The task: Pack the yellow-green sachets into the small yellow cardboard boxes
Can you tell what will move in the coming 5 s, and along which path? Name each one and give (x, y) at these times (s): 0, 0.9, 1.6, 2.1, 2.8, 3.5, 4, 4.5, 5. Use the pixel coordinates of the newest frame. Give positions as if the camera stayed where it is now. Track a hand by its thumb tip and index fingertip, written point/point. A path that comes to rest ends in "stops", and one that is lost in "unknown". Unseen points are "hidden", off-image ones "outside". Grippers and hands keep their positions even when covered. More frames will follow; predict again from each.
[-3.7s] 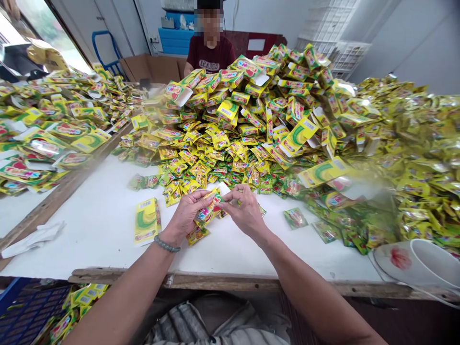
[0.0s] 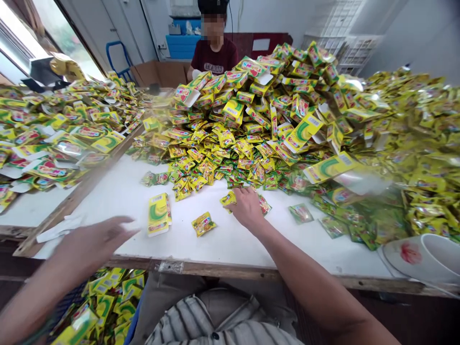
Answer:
small yellow cardboard box: (159, 213) (159, 213) (162, 224) (180, 195) (219, 203) (222, 204) (219, 206) (217, 206) (219, 198)
yellow and green sachets: (230, 200) (237, 191) (237, 193) (236, 190) (242, 188) (236, 189) hidden hidden hidden
right hand: (227, 204)/(232, 195) (237, 190)/(239, 191) (232, 188)/(235, 189) (233, 186)/(235, 187) (237, 185)/(239, 189) (237, 189)/(236, 185) (232, 192)/(237, 194) (227, 197)/(225, 187) (226, 191)/(227, 192)

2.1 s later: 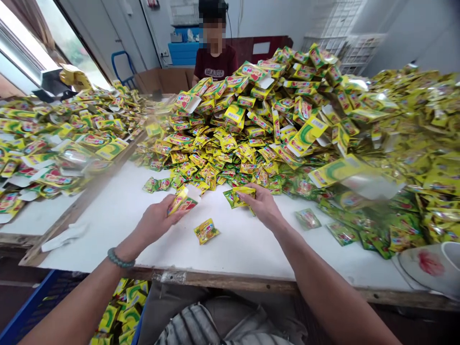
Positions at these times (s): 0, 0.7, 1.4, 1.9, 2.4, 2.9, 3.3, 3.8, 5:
small yellow cardboard box: (183, 201) (222, 210) (226, 211) (223, 213) (221, 214) (223, 206) (221, 213) (224, 216) hidden
left hand: (187, 209)/(183, 205) (229, 206)/(229, 204) (232, 209)/(231, 199) (230, 208)/(231, 204) (232, 205)/(229, 201) (227, 199)/(222, 189) (228, 200)/(216, 192) (233, 206)/(224, 194) unknown
right hand: (237, 192)/(239, 192) (241, 191)/(243, 195) (241, 195)/(240, 191) (236, 198)/(241, 200) (231, 203)/(229, 193) (229, 197)/(230, 198) (230, 197)/(226, 200) (232, 201)/(231, 203) (332, 164)/(353, 155)

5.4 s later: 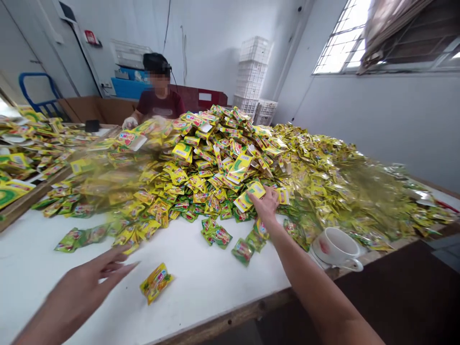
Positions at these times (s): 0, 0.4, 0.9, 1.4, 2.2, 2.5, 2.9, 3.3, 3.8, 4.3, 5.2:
small yellow cardboard box: (249, 196) (234, 195) (167, 234) (156, 232) (168, 222) (186, 224) (184, 226) (180, 225) (184, 241) (184, 241) (174, 232)
yellow sachet: hidden hidden hidden (212, 217) (210, 215) (209, 214) (205, 218) (201, 219) (201, 224) (198, 227) hidden
left hand: (142, 256)/(140, 247) (189, 235)/(182, 226) (177, 230)/(169, 225) (165, 229)/(147, 208) (168, 225)/(154, 208) (191, 242)/(181, 219) (189, 238)/(180, 214) (184, 232)/(183, 231) (189, 242)/(190, 232) (187, 241)/(187, 224) (176, 235)/(171, 220)
right hand: (250, 191)/(262, 187) (233, 189)/(243, 182) (206, 210)/(205, 198) (218, 211)/(211, 204) unknown

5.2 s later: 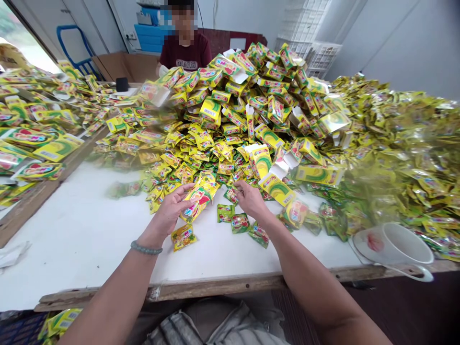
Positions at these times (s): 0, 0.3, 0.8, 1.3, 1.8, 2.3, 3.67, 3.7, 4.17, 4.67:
small yellow cardboard box: (199, 199) (200, 198) (198, 205) (202, 209) (205, 208) (203, 212) stops
green sachet: (226, 213) (226, 213) (225, 212) (222, 195) (220, 194) hidden hidden hidden hidden hidden
left hand: (201, 201)/(196, 185) (201, 201)/(197, 186) (200, 206)/(199, 189) (208, 207)/(206, 191) (212, 205)/(208, 189) (213, 203)/(210, 192) (213, 201)/(207, 189) (213, 201)/(207, 190) (211, 201)/(209, 190) (212, 201)/(212, 191)
right hand: (237, 192)/(232, 186) (239, 191)/(238, 193) (224, 214)/(230, 207) (220, 192)/(232, 191) (218, 194)/(221, 194) (210, 204)/(208, 192) (213, 199)/(214, 196) (213, 199)/(214, 196) (216, 202)/(212, 202) (217, 196)/(215, 200)

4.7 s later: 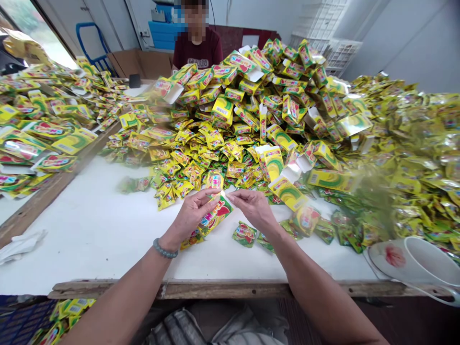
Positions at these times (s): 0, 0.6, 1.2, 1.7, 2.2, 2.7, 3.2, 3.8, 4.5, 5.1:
yellow sachet: (193, 239) (193, 239) (193, 239) (193, 239) (193, 239) (202, 230) (229, 204) (220, 201) (226, 200) hidden
green sachet: hidden hidden hidden hidden (233, 198) (249, 188) (244, 194) (227, 203) (230, 203) (295, 201)
right hand: (227, 197)/(223, 201) (226, 197)/(222, 200) (217, 202)/(213, 195) (232, 194)/(228, 190) (231, 199)/(239, 199) (243, 188)/(244, 186) (238, 193)/(239, 190) (226, 194)/(232, 202) unknown

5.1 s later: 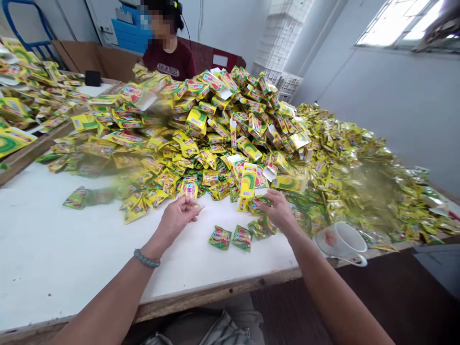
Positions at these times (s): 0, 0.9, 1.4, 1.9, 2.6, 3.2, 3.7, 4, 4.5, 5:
small yellow cardboard box: (248, 180) (190, 202) (195, 221) (196, 218) (196, 214) (199, 216) (198, 214) (199, 219) (195, 205) (195, 210)
green sachet: (262, 202) (220, 191) (218, 197) (215, 195) (216, 197) (213, 198) hidden hidden hidden hidden
left hand: (207, 207)/(196, 207) (200, 204)/(193, 199) (208, 214)/(206, 210) (207, 211)/(206, 211) (208, 211)/(208, 205) (209, 216)/(209, 206) (209, 215)/(206, 203) (210, 217)/(209, 208) (201, 199)/(188, 184) (201, 202)/(195, 193)
right hand: (252, 202)/(256, 203) (212, 189)/(211, 189) (209, 197)/(211, 199) (210, 194)/(214, 194) (210, 199)/(210, 197) (211, 201)/(212, 194) (211, 196)/(213, 198) (213, 203)/(207, 198) (213, 192)/(211, 191) (204, 201)/(202, 192)

